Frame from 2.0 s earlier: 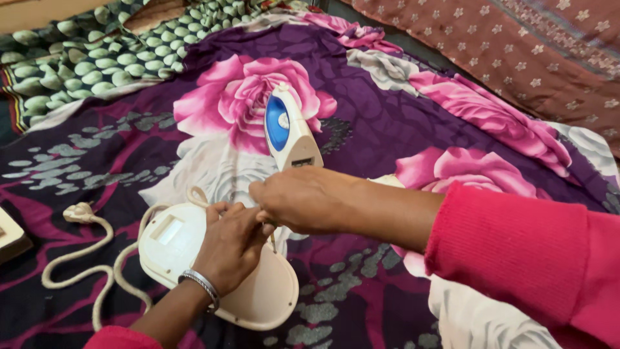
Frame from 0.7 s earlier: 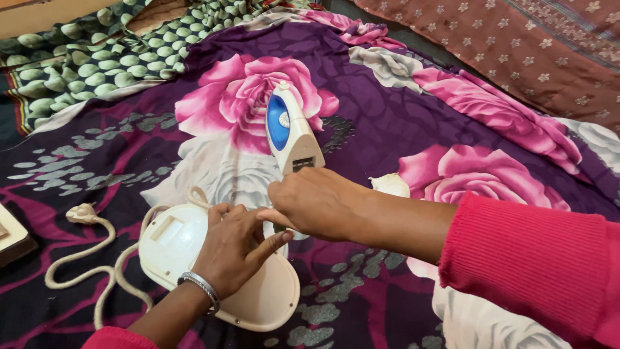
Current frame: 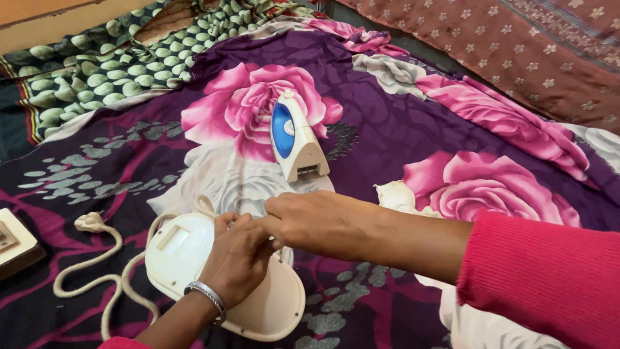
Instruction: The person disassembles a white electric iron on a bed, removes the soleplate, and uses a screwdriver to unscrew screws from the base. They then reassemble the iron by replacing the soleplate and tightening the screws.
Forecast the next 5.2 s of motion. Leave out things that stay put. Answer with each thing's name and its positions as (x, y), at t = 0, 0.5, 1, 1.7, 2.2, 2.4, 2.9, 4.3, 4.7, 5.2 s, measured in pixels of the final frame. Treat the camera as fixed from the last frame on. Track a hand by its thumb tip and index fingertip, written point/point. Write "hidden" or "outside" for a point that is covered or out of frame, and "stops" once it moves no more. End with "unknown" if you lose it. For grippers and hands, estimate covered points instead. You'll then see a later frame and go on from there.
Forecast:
left hand: (274, 242)/(275, 243) (293, 250)/(286, 233) (285, 242)/(280, 235) (291, 251)/(283, 233) (283, 249)/(282, 242) (283, 244)/(279, 240) (293, 247)/(278, 233) (287, 255)/(284, 238) (282, 252)/(278, 251) (285, 247)/(276, 238)
right hand: (286, 246)/(273, 227) (273, 236)/(292, 224) (289, 231)/(285, 221) (269, 234)/(293, 227) (283, 241)/(268, 227) (287, 236)/(280, 228) (269, 228)/(283, 221) (266, 230)/(295, 222) (252, 239)/(272, 222) (268, 247)/(274, 222)

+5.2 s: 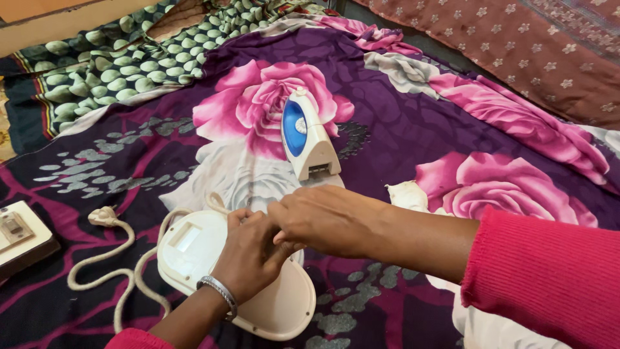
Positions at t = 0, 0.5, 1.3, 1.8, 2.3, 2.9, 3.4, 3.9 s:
green-handled screwdriver: hidden hidden (282, 230) (274, 234) (265, 237) hidden hidden hidden
left hand: (297, 245)/(288, 236) (293, 247)/(285, 229) (293, 243)/(285, 234) (289, 241)/(288, 236) (290, 260)/(286, 240) (288, 253)/(287, 237) stops
right hand: (281, 245)/(287, 220) (265, 233)/(285, 217) (291, 238)/(290, 218) (284, 237)/(310, 219) (260, 247)/(289, 239) (286, 240)/(289, 233) (277, 238)/(281, 237) (294, 241)/(294, 235)

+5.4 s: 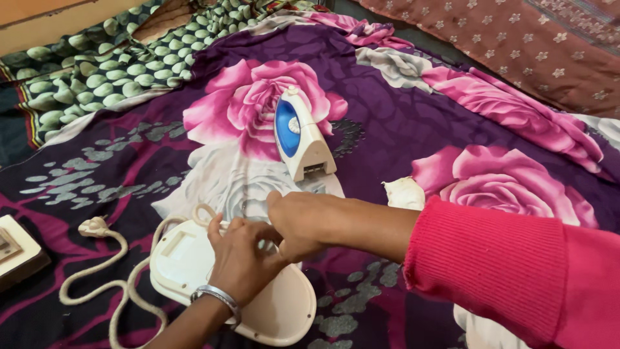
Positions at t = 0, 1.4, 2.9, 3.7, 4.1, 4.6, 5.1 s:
white iron base with cord: (232, 281) (228, 283) (229, 279) (242, 258) (211, 244) (230, 241) (247, 261)
green-handled screwdriver: hidden hidden hidden (345, 206) (325, 213) (268, 223) (292, 219)
left hand: (293, 256)/(282, 240) (282, 269)/(275, 244) (278, 308)/(273, 246) (243, 289)/(227, 203) (243, 212)/(159, 213) (220, 211)/(195, 229) (233, 252)/(194, 242)
right hand: (282, 261)/(285, 212) (285, 250)/(290, 229) (306, 247)/(310, 243) (339, 205)/(360, 221) (318, 213)/(320, 224) (267, 220)/(263, 225) (288, 220)/(287, 220)

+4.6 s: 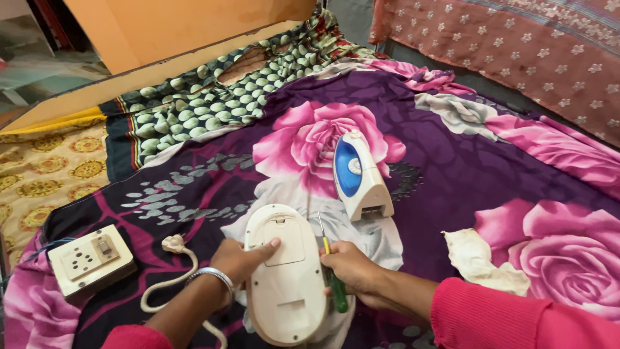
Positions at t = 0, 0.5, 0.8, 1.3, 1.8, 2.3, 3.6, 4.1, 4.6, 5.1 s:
white iron base with cord: (285, 274) (299, 297) (300, 295) (300, 288) (299, 284) (301, 287) (294, 288) (216, 226) (197, 219) (224, 230)
green-handled screwdriver: (331, 267) (355, 265) (385, 268) (392, 277) (408, 287) stops
left hand: (279, 244)/(253, 257) (289, 287)/(251, 270) (288, 258)/(254, 221) (291, 238)/(258, 251) (292, 240)/(252, 269) (275, 238)/(244, 261) (265, 231)/(243, 255) (159, 169)/(192, 186) (126, 159)/(167, 174) (160, 174)/(190, 194)
right hand: (321, 258)/(316, 262) (342, 261)/(340, 260) (375, 273)/(381, 267) (394, 287)/(398, 274) (369, 277)/(365, 270) (362, 262)/(361, 260) (342, 253)/(341, 255) (338, 250)/(337, 251) (342, 250)/(340, 250) (348, 250)/(346, 254)

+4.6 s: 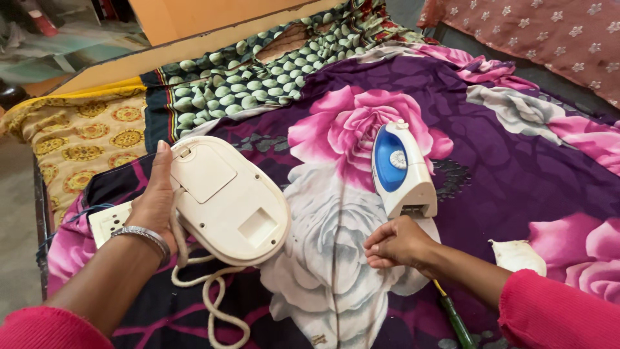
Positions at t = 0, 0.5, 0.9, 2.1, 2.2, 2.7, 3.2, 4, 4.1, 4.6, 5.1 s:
white iron base with cord: (228, 202) (252, 215) (303, 227) (322, 251) (328, 251) (335, 252) (335, 251) (339, 246) (337, 243) (321, 233) (294, 205)
white cloth rag: (519, 258) (519, 258) (519, 258) (519, 258) (519, 258) (519, 258) (519, 258) outside outside outside (613, 253)
left hand: (163, 134)/(201, 152) (194, 152)/(221, 174) (263, 161)/(258, 196) (317, 232)/(295, 223) (327, 246)/(302, 224) (340, 252)/(314, 234) (339, 250)/(318, 235) (337, 235)/(330, 231) (332, 232)/(326, 229) (308, 205)/(303, 212) (278, 171)/(277, 176)
right hand: (370, 248)/(367, 247) (377, 249)/(374, 253) (416, 297)/(420, 287) (433, 290)/(437, 273) (434, 291)/(435, 275) (452, 287)/(446, 278) (465, 255)/(465, 240) (617, 245)/(597, 238) outside/(605, 218) outside/(589, 202) (415, 155)/(429, 150)

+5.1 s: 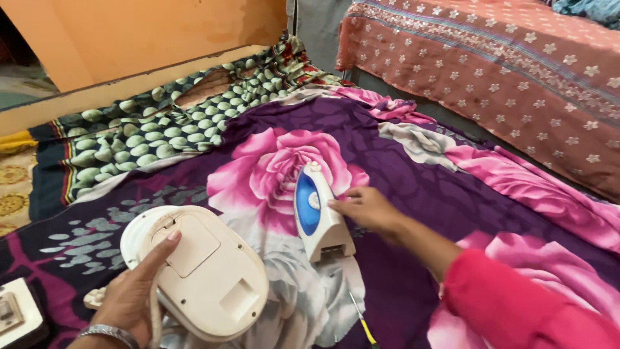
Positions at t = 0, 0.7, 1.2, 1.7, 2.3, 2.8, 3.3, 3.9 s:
white iron base with cord: (201, 271) (170, 257) (213, 279) (195, 280) (104, 238) (78, 267) (75, 241) (63, 240)
white and blue iron: (322, 213) (376, 210) (384, 217) stops
green-handled screwdriver: (370, 336) (370, 336) (370, 336) (370, 336) (370, 336) (370, 336) (370, 340) (365, 308)
white cloth rag: (496, 282) (484, 293) stops
left hand: (174, 238)/(183, 239) (137, 228)/(149, 232) (183, 243)/(195, 249) (156, 243)/(180, 248) (38, 204)/(68, 196) (1, 228)/(47, 213) outside/(19, 182) outside/(14, 197)
right hand: (324, 202)/(341, 194) (370, 212)/(367, 203) (332, 284)/(324, 268) (329, 269)/(328, 265) (325, 255)/(322, 246) (365, 322)/(369, 306) (373, 331)/(371, 323) (358, 297)/(357, 277)

